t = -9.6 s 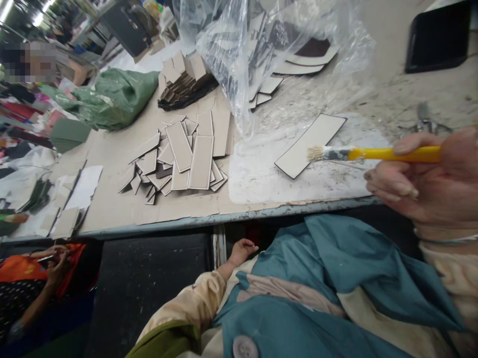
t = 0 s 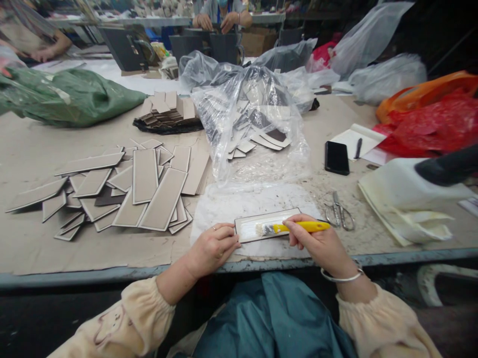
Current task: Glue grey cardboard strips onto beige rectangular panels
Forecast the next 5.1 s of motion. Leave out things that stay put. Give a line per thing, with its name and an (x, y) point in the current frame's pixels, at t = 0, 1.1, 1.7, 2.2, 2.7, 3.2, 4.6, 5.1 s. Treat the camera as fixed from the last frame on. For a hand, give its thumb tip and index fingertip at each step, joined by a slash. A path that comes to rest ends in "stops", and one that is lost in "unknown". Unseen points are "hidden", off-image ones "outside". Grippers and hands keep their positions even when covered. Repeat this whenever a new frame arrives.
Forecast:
yellow-handled glue brush: (293, 228) (279, 221) (312, 221) (344, 224) (368, 227) (372, 215) (346, 216) (343, 216)
grey cardboard strip: hidden hidden hidden hidden hidden hidden (189, 168) (254, 197)
left hand: (238, 245)/(240, 243) (237, 245)/(241, 243) (235, 245)/(241, 243) (235, 245)/(241, 243) (238, 247)/(239, 245) (238, 189)/(240, 192) (198, 172)/(186, 162) (235, 213)/(241, 191)
right hand: (288, 224)/(286, 228) (276, 215)/(274, 221) (308, 214)/(306, 222) (341, 217)/(336, 224) (362, 217)/(353, 220) (365, 220)/(359, 210) (335, 227)/(333, 214) (325, 227)/(322, 219)

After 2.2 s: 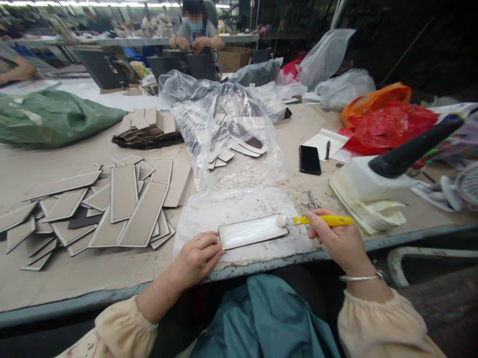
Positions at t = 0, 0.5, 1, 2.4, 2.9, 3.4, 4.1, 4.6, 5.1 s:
yellow-handled glue brush: (314, 221) (333, 220) (332, 210) (315, 213) (310, 213) (314, 215) (290, 217) stops
grey cardboard strip: hidden hidden hidden (170, 181) (230, 203) (268, 216) (252, 228) stops
left hand: (219, 252)/(225, 250) (222, 255)/(222, 253) (217, 198)/(220, 200) (179, 184)/(168, 175) (215, 221)/(217, 199) (212, 240)/(220, 231) (216, 256)/(225, 252) stops
right hand: (310, 215)/(308, 221) (326, 212)/(322, 216) (327, 215)/(323, 206) (306, 224)/(304, 212) (297, 225)/(294, 218) (296, 219)/(300, 221) (277, 223)/(280, 223) (277, 224)/(277, 223) (276, 224)/(276, 223)

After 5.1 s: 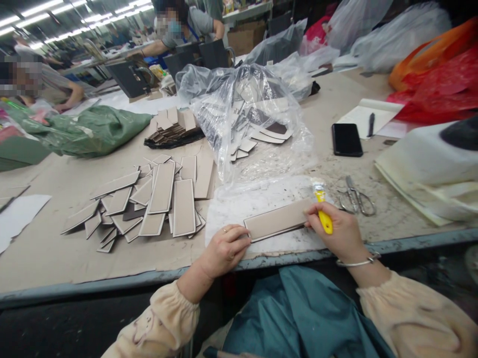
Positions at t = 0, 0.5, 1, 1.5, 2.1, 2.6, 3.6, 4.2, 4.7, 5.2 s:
yellow-handled glue brush: (323, 209) (321, 209) (328, 203) (326, 203) (326, 203) (328, 204) (322, 202) (298, 216) (333, 206) (343, 203)
grey cardboard strip: (279, 220) (278, 220) (279, 220) (275, 221) (275, 221) (275, 222) (273, 221) (271, 222) (281, 219) (283, 232)
left hand: (245, 246)/(253, 244) (245, 246)/(253, 245) (245, 246)/(253, 243) (245, 245)/(254, 243) (245, 245)/(254, 243) (245, 245)/(253, 242) (264, 257)/(262, 227) (259, 253)/(262, 228) (259, 231)/(258, 212) (270, 238)/(262, 247)
right hand: (308, 214)/(308, 214) (308, 215)/(307, 215) (311, 211)/(313, 213) (310, 212)/(314, 215) (308, 213)/(313, 214) (305, 215)/(315, 215) (308, 213)/(312, 218) (287, 244)/(290, 228) (318, 216)/(316, 215) (321, 210)/(328, 213)

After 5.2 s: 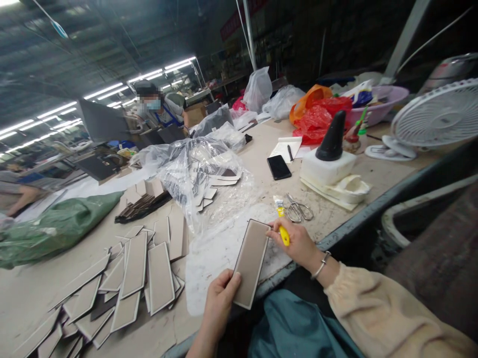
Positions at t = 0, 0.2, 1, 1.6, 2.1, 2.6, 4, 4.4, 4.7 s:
yellow-handled glue brush: (282, 221) (283, 224) (280, 227) (279, 230) (286, 222) (262, 240) (258, 239) (282, 223) (259, 238)
beige rectangular panel: (251, 263) (255, 266) (132, 270) stops
grey cardboard strip: (251, 263) (255, 266) (132, 270) stops
beige rectangular panel: hidden hidden hidden hidden (214, 216) (239, 254) stops
left hand: (241, 273)/(241, 286) (244, 278)/(243, 292) (121, 277)/(112, 274) (209, 210)/(208, 209) (202, 235)/(205, 230) (224, 289)/(225, 279) (226, 286)/(229, 282) stops

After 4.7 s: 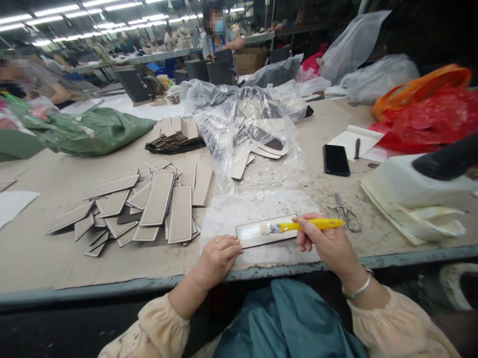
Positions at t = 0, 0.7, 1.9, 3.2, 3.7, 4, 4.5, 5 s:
yellow-handled glue brush: (300, 226) (295, 229) (340, 223) (344, 216) (339, 219) (337, 220) (339, 220) (357, 221)
beige rectangular panel: (268, 231) (267, 230) (273, 232) (280, 237) (280, 237) (280, 237) (280, 237) (271, 245)
grey cardboard strip: hidden hidden hidden (197, 179) (192, 175) (190, 170) (271, 216) (292, 222)
left hand: (239, 251)/(242, 250) (239, 252)/(243, 250) (239, 252)/(243, 253) (202, 181)/(193, 178) (198, 177)/(190, 177) (193, 173)/(188, 172) (248, 225)/(256, 214) (239, 236)/(247, 227)
right hand: (300, 220)/(295, 224) (290, 224)/(289, 230) (332, 218)/(330, 221) (342, 220)/(329, 214) (337, 222)/(324, 217) (335, 223)/(323, 217) (322, 228)/(314, 220) (338, 223)/(336, 223)

